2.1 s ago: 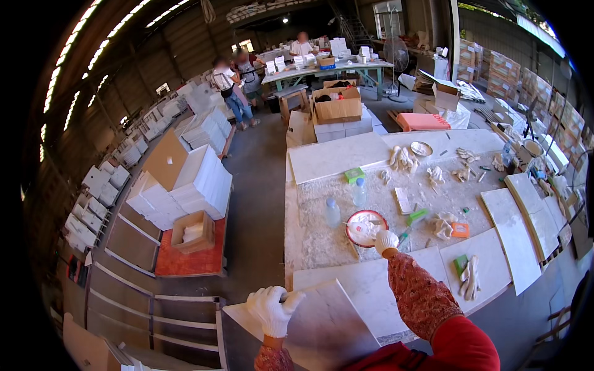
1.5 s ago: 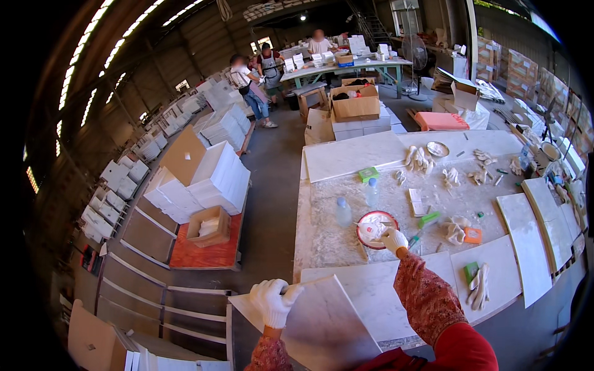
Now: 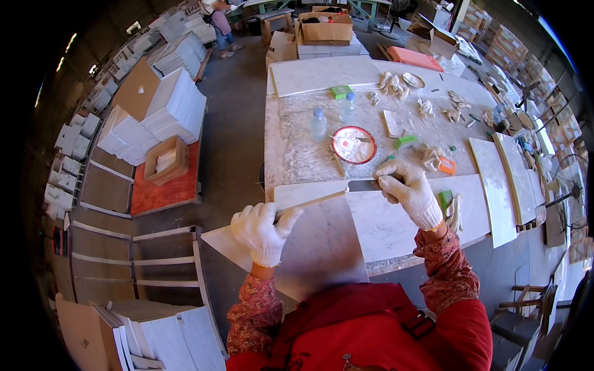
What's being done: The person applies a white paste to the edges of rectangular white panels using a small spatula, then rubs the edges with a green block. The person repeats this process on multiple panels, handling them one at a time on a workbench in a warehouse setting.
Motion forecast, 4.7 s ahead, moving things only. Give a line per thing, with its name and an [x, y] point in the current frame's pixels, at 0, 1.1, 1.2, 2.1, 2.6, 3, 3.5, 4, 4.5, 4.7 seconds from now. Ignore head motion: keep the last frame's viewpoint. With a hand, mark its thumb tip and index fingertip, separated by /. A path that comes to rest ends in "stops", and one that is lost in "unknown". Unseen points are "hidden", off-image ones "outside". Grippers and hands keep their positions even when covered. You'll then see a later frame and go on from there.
white marble panel: [302, 241] [304, 248] [304, 247] [305, 248] [304, 247] [302, 249] [288, 257] [272, 253] [278, 252] [283, 256]
small flat metal spatula: [366, 185] [366, 196] [367, 195] [364, 196] [362, 198] [361, 169] [350, 160] hidden hidden hidden
small white glue bottle with nozzle: [344, 143] [344, 143] [344, 143] [344, 143] [344, 143] [344, 143] [344, 143] [344, 143] [367, 146] [369, 152]
left hand: [302, 207]/[274, 220] [299, 216]/[274, 227] [299, 216]/[274, 227] [298, 217]/[274, 227] [297, 217]/[274, 228] [299, 222]/[274, 232] [297, 230]/[270, 240] [312, 218]/[285, 222] stops
right hand: [380, 177]/[376, 176] [382, 189]/[378, 185] [383, 190]/[379, 186] [382, 189]/[377, 186] [379, 188]/[374, 185] [375, 161]/[371, 165] [355, 155]/[357, 157] [350, 146]/[351, 137] [363, 136]/[360, 135] [376, 145]/[370, 139]

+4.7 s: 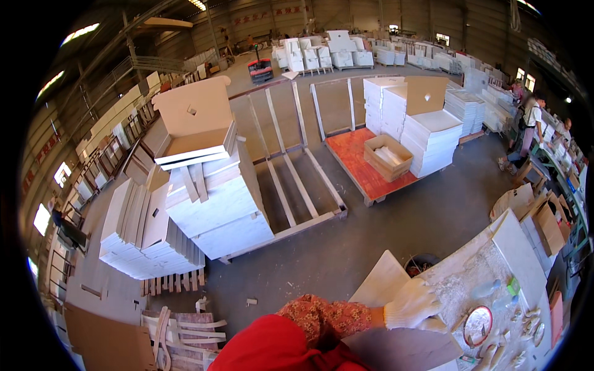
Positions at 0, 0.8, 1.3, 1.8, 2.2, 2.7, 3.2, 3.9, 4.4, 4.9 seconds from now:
white marble panel: [397, 320] [387, 329] [387, 328] [386, 328] [385, 328] [384, 329] [379, 315] [383, 301] [376, 311] [406, 334]
small white glue bottle with nozzle: [484, 338] [478, 367] [477, 369] [476, 368] [476, 368] [489, 352] [476, 312] [480, 314] stops
right hand: [494, 341]/[494, 335] [478, 368]/[478, 361] [478, 367]/[479, 361] [478, 366]/[477, 360] [478, 364]/[478, 359] [492, 351]/[490, 343] [470, 297]/[470, 303] [413, 344]/[408, 333] [412, 350]/[407, 348] outside

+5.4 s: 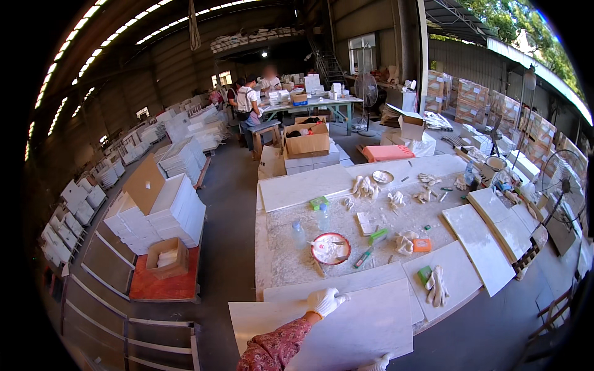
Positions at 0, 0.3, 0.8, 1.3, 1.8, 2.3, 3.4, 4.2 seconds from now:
small flat metal spatula: [341, 259] [341, 259] [341, 259] [341, 259] [342, 257] [393, 303] [394, 357] [417, 335]
left hand: [350, 298]/[336, 297] [348, 299]/[338, 296] [330, 330]/[320, 316] [332, 328]/[322, 313] [334, 328]/[324, 313] [326, 327]/[317, 313] [360, 323]/[352, 309] [359, 322]/[352, 310]
right hand: [390, 347]/[366, 343] [388, 349]/[363, 348] [389, 346]/[382, 356] [362, 261]/[370, 249] [357, 252]/[358, 252] [406, 303]/[405, 302] [407, 357]/[402, 351] [419, 345]/[419, 337]

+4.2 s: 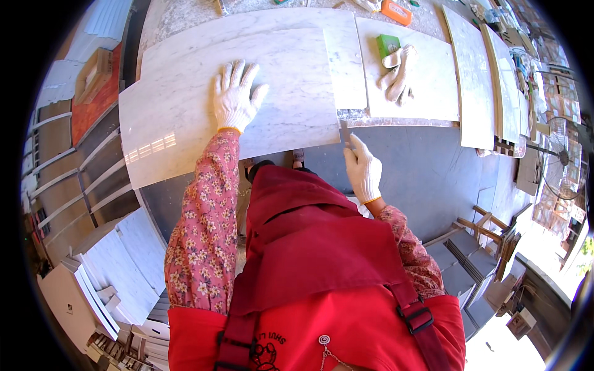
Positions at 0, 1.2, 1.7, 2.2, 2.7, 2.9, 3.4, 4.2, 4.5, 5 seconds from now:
small flat metal spatula: [345, 134] [340, 133] [353, 127] [345, 136] [343, 131] [341, 127] [347, 131] [342, 129] [340, 134] [349, 159]
left hand: [264, 86]/[254, 65] [263, 87]/[254, 65] [264, 88]/[252, 66] [264, 88]/[252, 66] [265, 89]/[253, 67] [264, 90]/[253, 68] [262, 90]/[251, 67] [262, 90]/[252, 67] [267, 103]/[256, 75] [262, 143]/[270, 119]
right hand: [347, 150]/[351, 137] [342, 148]/[343, 137] [350, 143]/[353, 131] [345, 149]/[347, 137] [344, 144]/[344, 132] [341, 140]/[340, 128] [348, 146]/[349, 133] [342, 144]/[343, 131] [338, 143]/[339, 132] [353, 164]/[355, 165]

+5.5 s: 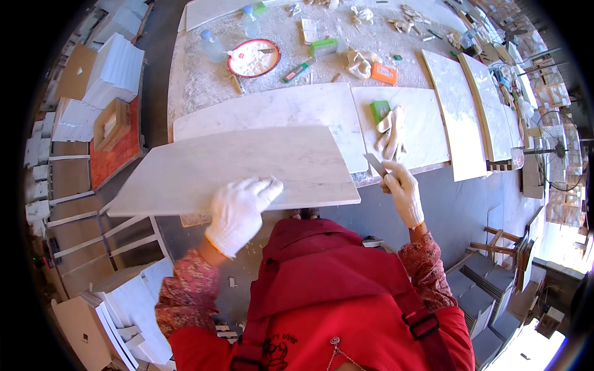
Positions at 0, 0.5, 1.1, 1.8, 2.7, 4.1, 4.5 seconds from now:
white marble panel: [243, 172] [237, 130] [242, 129] [242, 131] [234, 122] stops
small flat metal spatula: [376, 165] [346, 138] [345, 140] [337, 135] [337, 124] [339, 117] [362, 123]
left hand: [260, 197]/[278, 184] [249, 132]/[254, 120] [255, 140]/[250, 126] [257, 134]/[251, 119] [260, 122]/[251, 108] [261, 113]/[251, 99] [262, 117]/[259, 98]
right hand: [388, 176]/[383, 173] [371, 130]/[363, 128] [370, 140]/[366, 139] [364, 132]/[361, 128] [376, 138]/[360, 129] [380, 132]/[363, 119] [386, 140]/[380, 127]

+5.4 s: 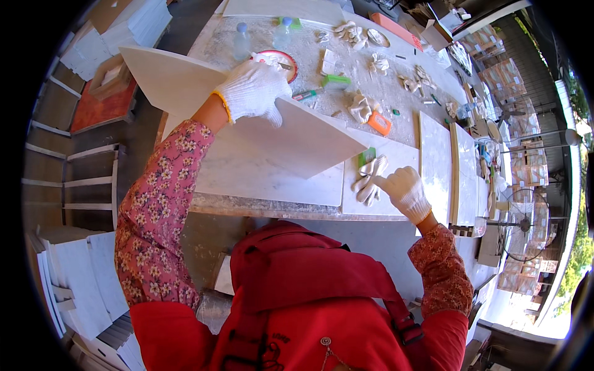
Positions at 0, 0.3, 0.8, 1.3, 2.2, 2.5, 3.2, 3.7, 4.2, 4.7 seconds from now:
white marble panel: [247, 115] [247, 112] [244, 115] [221, 145] [226, 182] [235, 180] stops
small flat metal spatula: [367, 176] [348, 140] [346, 148] [358, 136] [273, 80] [273, 80] [273, 80] hidden hidden hidden
green sanding block: [367, 157] [367, 157] [367, 157] [367, 157] [367, 157] [367, 157] [357, 167] [309, 222] [311, 233] [309, 242]
spare white work gloves: [369, 181] [369, 181] [369, 181] [369, 181] [369, 181] [373, 179] [404, 177] stops
left hand: [277, 119]/[279, 100] [275, 117]/[279, 95] [275, 119]/[275, 103] [253, 155]/[257, 153] [255, 241]/[266, 229] [256, 202]/[258, 180] [256, 179]/[259, 158] [249, 164]/[252, 147] [254, 169]/[258, 153] [266, 181]/[270, 163]
right hand: [386, 183]/[379, 178] [375, 162]/[365, 147] [377, 167]/[367, 152] [372, 147]/[368, 136] [349, 153]/[370, 147] [368, 179]/[379, 173] [346, 177]/[362, 163] [298, 222]/[310, 208] [297, 232]/[308, 217] [300, 241]/[312, 229]

